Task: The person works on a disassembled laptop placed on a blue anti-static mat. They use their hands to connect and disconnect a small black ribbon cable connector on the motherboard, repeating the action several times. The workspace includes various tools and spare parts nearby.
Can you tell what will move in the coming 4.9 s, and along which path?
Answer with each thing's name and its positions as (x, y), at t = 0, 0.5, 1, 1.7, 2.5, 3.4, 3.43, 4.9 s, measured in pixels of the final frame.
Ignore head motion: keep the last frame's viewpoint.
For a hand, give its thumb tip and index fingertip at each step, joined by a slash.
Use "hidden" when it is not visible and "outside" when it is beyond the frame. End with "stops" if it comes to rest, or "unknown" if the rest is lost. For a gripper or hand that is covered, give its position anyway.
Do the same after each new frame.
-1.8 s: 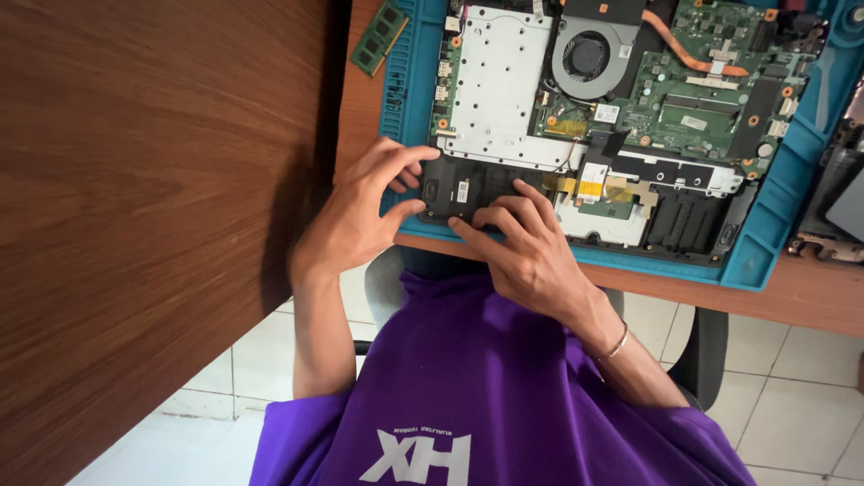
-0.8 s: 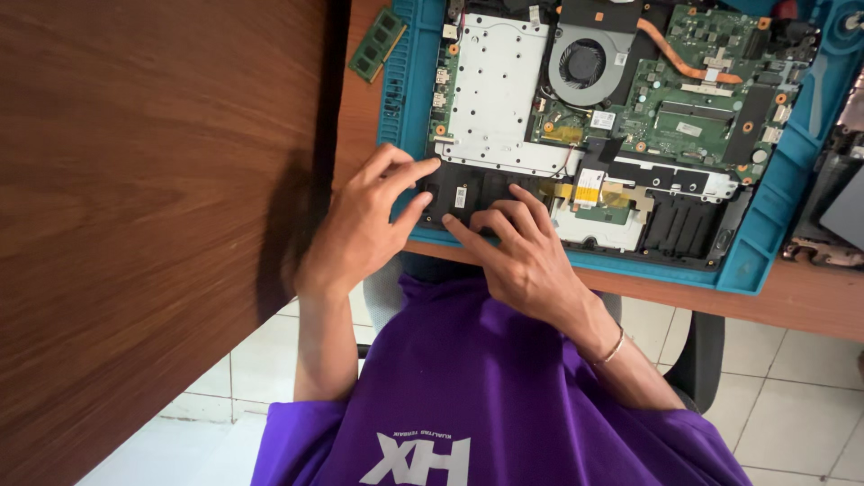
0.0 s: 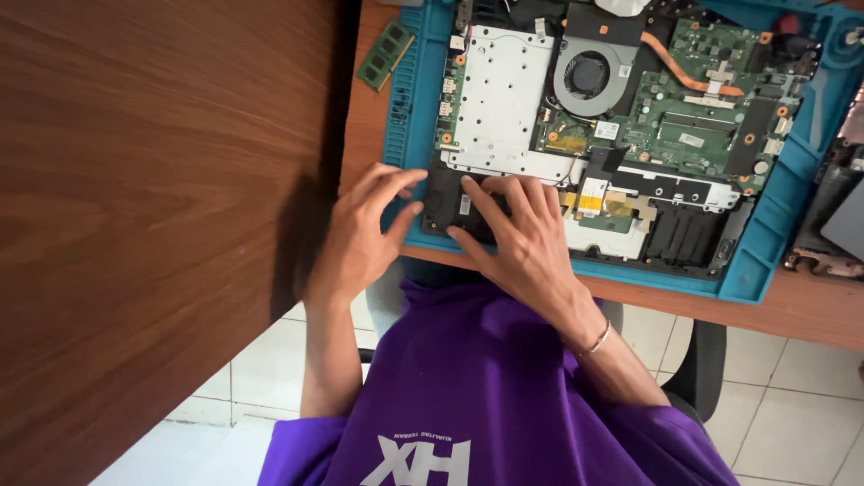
left hand: (418, 205)/(423, 173) (424, 215)/(421, 163) (423, 214)/(426, 166) (417, 207)/(417, 165) (434, 225)/(422, 187) (440, 219)/(430, 178) (440, 220)/(430, 178) (425, 209)/(433, 159)

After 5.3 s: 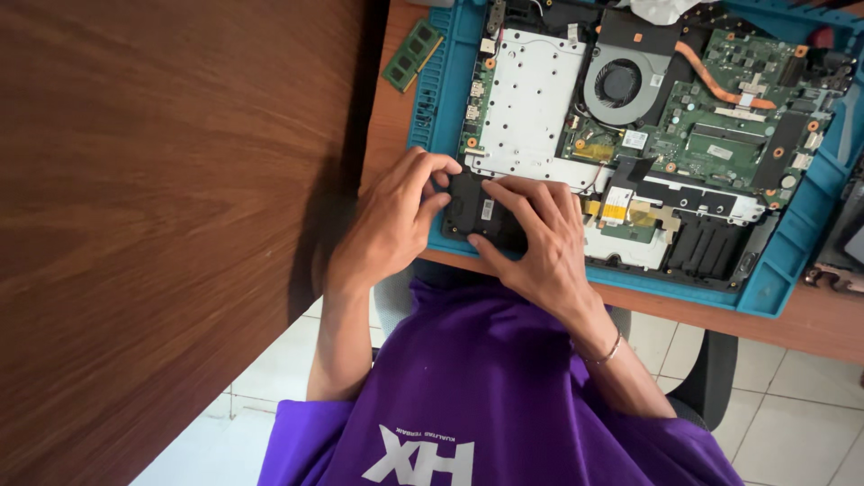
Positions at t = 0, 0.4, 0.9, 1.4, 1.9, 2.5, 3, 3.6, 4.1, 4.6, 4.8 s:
left hand: (448, 197)/(454, 170) (456, 208)/(456, 172) (455, 206)/(455, 171) (456, 205)/(460, 171) (461, 223)/(460, 180) (467, 231)/(465, 171) (469, 230)/(467, 178) (463, 228)/(462, 180) (460, 224)/(461, 183) (455, 224)/(453, 191) (455, 223)/(453, 194)

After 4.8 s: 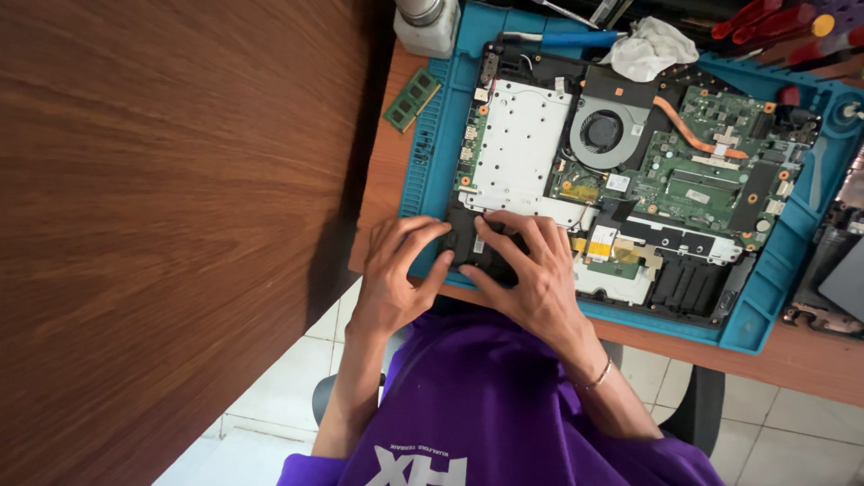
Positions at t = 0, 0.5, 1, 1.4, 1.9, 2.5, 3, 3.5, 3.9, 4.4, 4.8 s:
left hand: (448, 253)/(446, 225) (441, 257)/(444, 229) (462, 267)/(458, 218) (466, 263)/(466, 220) (523, 262)/(534, 228) (567, 256)/(587, 218) (568, 256)/(587, 221) (568, 254)/(586, 222) (568, 254)/(589, 221) (528, 229)/(536, 200) (479, 208)/(477, 169)
right hand: (468, 269)/(480, 221) (469, 267)/(480, 217) (488, 278)/(495, 222) (577, 261)/(598, 234) (625, 268)/(655, 238) (624, 270)/(650, 244) (701, 278)/(722, 258) (727, 294)/(774, 257) (714, 312)/(756, 268) (741, 288)/(788, 259) (735, 263)/(800, 226)

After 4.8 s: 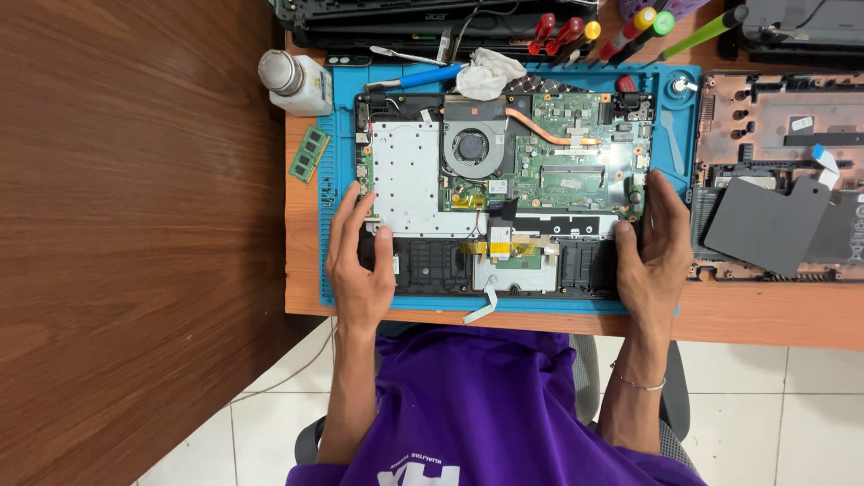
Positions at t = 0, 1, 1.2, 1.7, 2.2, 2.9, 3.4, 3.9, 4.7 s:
left hand: (383, 229)/(372, 196) (358, 252)/(356, 215) (380, 273)/(365, 220) (385, 285)/(378, 238) (404, 261)/(400, 228) (476, 256)/(483, 216) (445, 232)/(448, 199) (472, 233)/(483, 202) (493, 213)/(488, 212)
right hand: (620, 222)/(657, 176) (620, 228)/(665, 175) (616, 227)/(660, 180) (616, 228)/(653, 180) (619, 224)/(644, 187) (622, 222)/(641, 190) (616, 211)/(640, 176) (570, 218)/(583, 186) (518, 223)/(516, 211)

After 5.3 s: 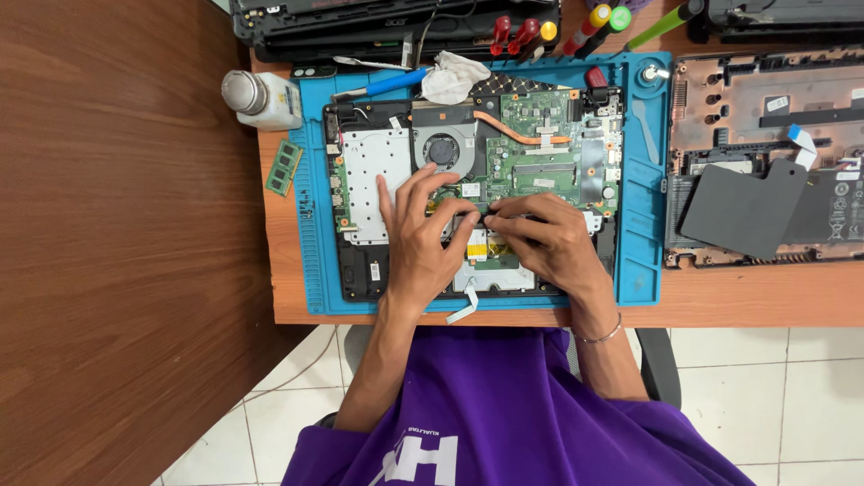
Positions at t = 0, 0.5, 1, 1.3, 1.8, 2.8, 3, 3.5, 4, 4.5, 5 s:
left hand: (474, 215)/(470, 214) (470, 213)/(465, 214) (472, 223)/(471, 214) (466, 220)/(467, 211) (463, 235)/(464, 230) (459, 234)/(460, 228) (460, 231)/(461, 224) (464, 223)/(463, 212) (461, 223)/(467, 210) (460, 222)/(467, 210) (469, 226)/(472, 208)
right hand: (502, 235)/(491, 222) (512, 240)/(514, 231) (506, 219)/(515, 212) (502, 223)/(501, 209) (499, 220)/(494, 204) (495, 221)/(492, 206) (495, 222)/(492, 206) (497, 221)/(494, 207) (498, 226)/(491, 210) (496, 233)/(491, 217) (493, 234)/(490, 217)

